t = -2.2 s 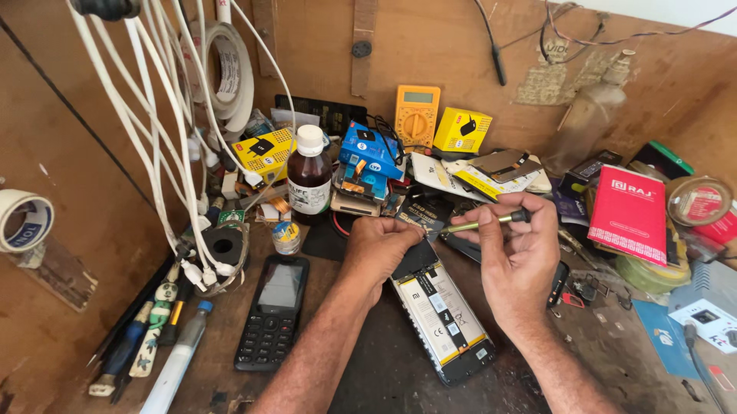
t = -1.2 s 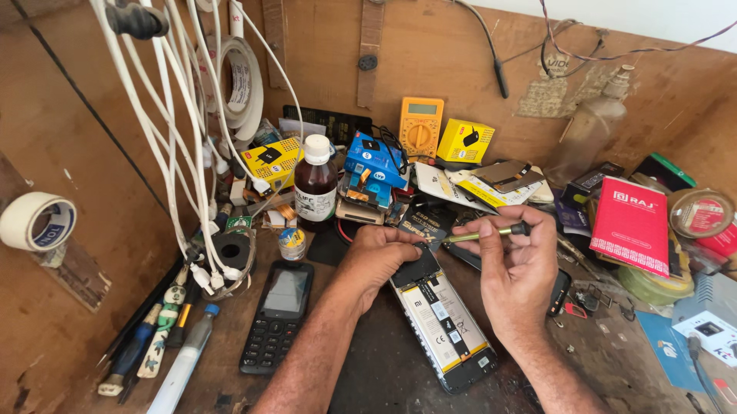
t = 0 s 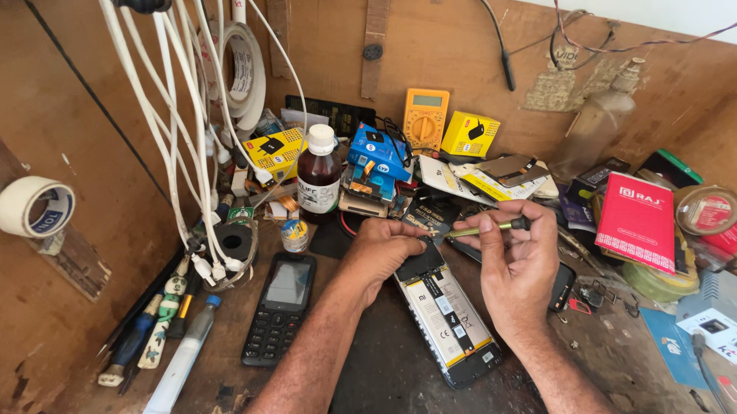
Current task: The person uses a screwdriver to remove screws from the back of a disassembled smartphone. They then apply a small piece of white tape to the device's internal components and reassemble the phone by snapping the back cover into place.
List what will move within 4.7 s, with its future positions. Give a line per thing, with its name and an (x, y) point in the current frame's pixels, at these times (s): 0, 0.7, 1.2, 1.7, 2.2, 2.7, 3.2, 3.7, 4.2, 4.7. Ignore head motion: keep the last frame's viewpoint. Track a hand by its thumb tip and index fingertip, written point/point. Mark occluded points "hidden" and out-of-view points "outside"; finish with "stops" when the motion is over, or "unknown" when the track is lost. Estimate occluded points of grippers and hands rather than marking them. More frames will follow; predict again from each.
slim gold screwdriver with black cap: (486, 229) (468, 211) (462, 205) (453, 212) (446, 221) (458, 207) (459, 202) (462, 205) (465, 206) (447, 218)
right hand: (486, 219)/(500, 208) (448, 213)/(467, 196) (445, 211)/(455, 190) (445, 210)/(468, 197) (446, 214)/(472, 207) (444, 224)/(456, 206) (441, 218)/(453, 205) (448, 220)/(460, 205) (445, 223)/(453, 210) (438, 216)/(456, 206)

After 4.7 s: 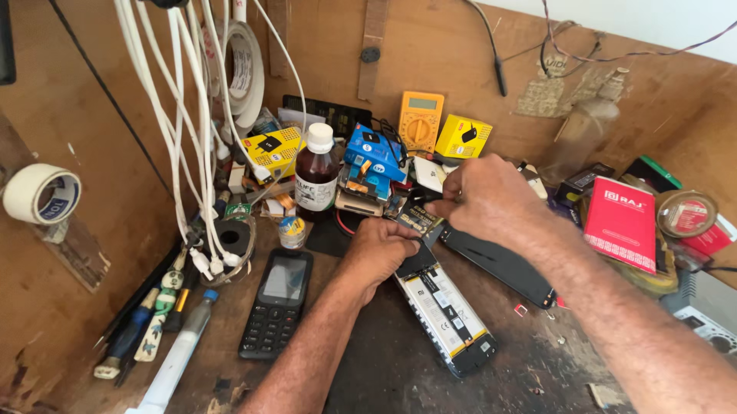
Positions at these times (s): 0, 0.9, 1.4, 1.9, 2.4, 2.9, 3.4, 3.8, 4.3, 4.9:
slim gold screwdriver with black cap: (442, 216) (436, 209) (425, 227) (439, 213) (439, 216) (472, 226) (527, 303) (523, 308) stops
black phone back cover: (499, 263) (499, 263) (499, 263) (499, 263) (499, 263) (499, 263) (499, 263) (501, 250) (511, 255) (467, 251)
left hand: (415, 247)/(418, 241) (417, 245)/(420, 240) (417, 246)/(419, 241) (418, 243)/(422, 237) (417, 244)/(419, 239) (415, 240)/(419, 234) (426, 234)/(419, 230) (425, 239)/(416, 231) (430, 211)/(416, 213) (427, 222)/(428, 207)
right hand: (434, 214)/(451, 204) (443, 225)/(443, 211) (436, 226)/(469, 219) (445, 227)/(451, 217) (437, 228)/(441, 212) (456, 228)/(467, 224) (487, 297)/(493, 291) (496, 277)/(526, 242) (506, 290)/(545, 232) (471, 266)/(477, 254)

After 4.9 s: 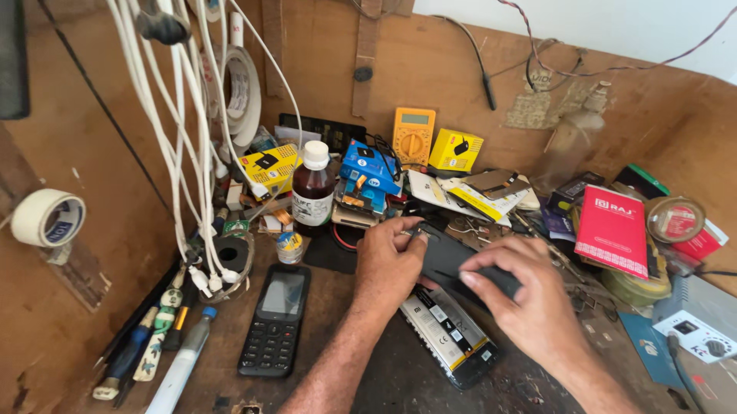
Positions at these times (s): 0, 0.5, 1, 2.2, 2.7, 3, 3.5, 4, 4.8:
black phone back cover: (463, 266) (461, 275) (464, 277) (456, 283) (457, 286) (455, 286) (459, 286) (456, 287) (447, 283)
left hand: (424, 237)/(425, 222) (417, 238)/(417, 224) (418, 238)/(416, 224) (421, 242)/(424, 228) (446, 244)/(438, 248) (442, 245)/(433, 252) (440, 248)/(432, 253) (438, 245)/(431, 250) (425, 249)/(424, 242)
right hand: (467, 280)/(472, 269) (465, 263)/(468, 261) (479, 250)/(473, 238) (456, 266)/(459, 256) (455, 267)/(457, 260) (455, 269)/(457, 260) (452, 264)/(459, 259) (453, 263)/(463, 263) (459, 262)/(465, 256)

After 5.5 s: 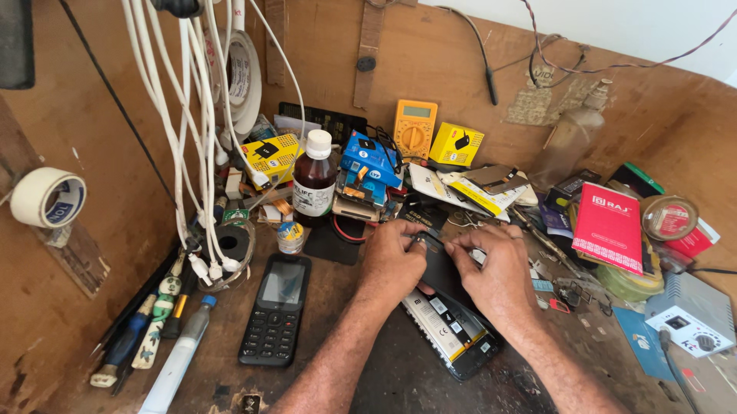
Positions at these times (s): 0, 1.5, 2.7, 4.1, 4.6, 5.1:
black phone back cover: (444, 278) (447, 289) (452, 297) (454, 306) stops
left hand: (422, 244)/(423, 233) (429, 248)/(413, 233) (412, 200)/(391, 205) (417, 213)/(406, 213) (419, 205)/(411, 207) (446, 221)/(444, 206)
right hand: (452, 250)/(459, 245) (452, 257)/(458, 254) (436, 330)/(490, 267) (495, 292)/(519, 280) (501, 281)/(518, 277) (494, 279)/(506, 276)

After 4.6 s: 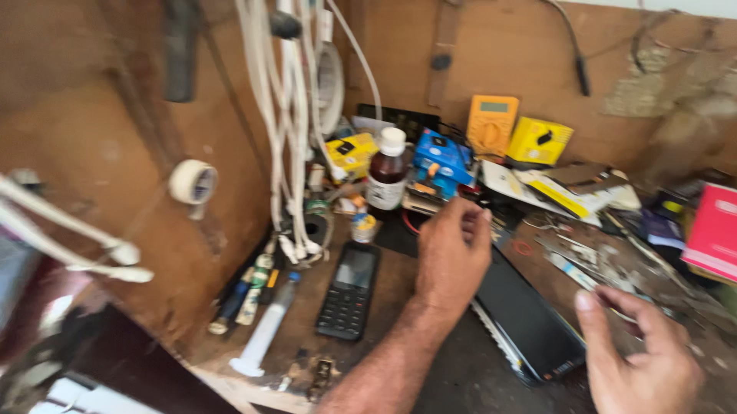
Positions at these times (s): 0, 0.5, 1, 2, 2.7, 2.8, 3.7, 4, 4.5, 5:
small white tape roll: hidden hidden hidden hidden (534, 212) (543, 213) (560, 240) (553, 235) stops
left hand: (488, 212)/(479, 214) (514, 230)/(513, 215) (298, 279)/(285, 230) (406, 278)/(422, 265) (530, 205)/(535, 205) (532, 207)/(540, 205) (548, 228)/(555, 227) (539, 224)/(549, 224) (536, 223)/(553, 228) (537, 227)/(550, 232)
right hand: (581, 296)/(602, 294) (573, 293)/(589, 291) (439, 273)/(451, 263) (543, 270)/(549, 257) (568, 229)/(560, 213) (565, 233)/(560, 216) (561, 248)/(569, 235) stops

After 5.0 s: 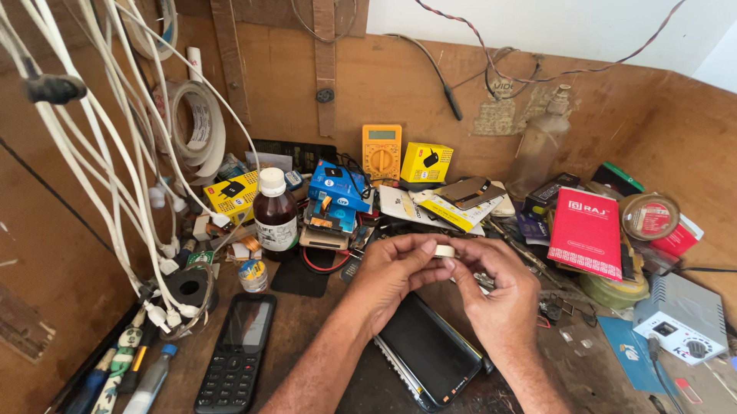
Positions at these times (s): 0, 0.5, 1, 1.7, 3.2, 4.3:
left hand: (429, 242)/(444, 244) (435, 250)/(438, 245) (443, 258)/(444, 250) (435, 255)/(436, 219) (438, 245)/(445, 238) (437, 252)/(442, 237)

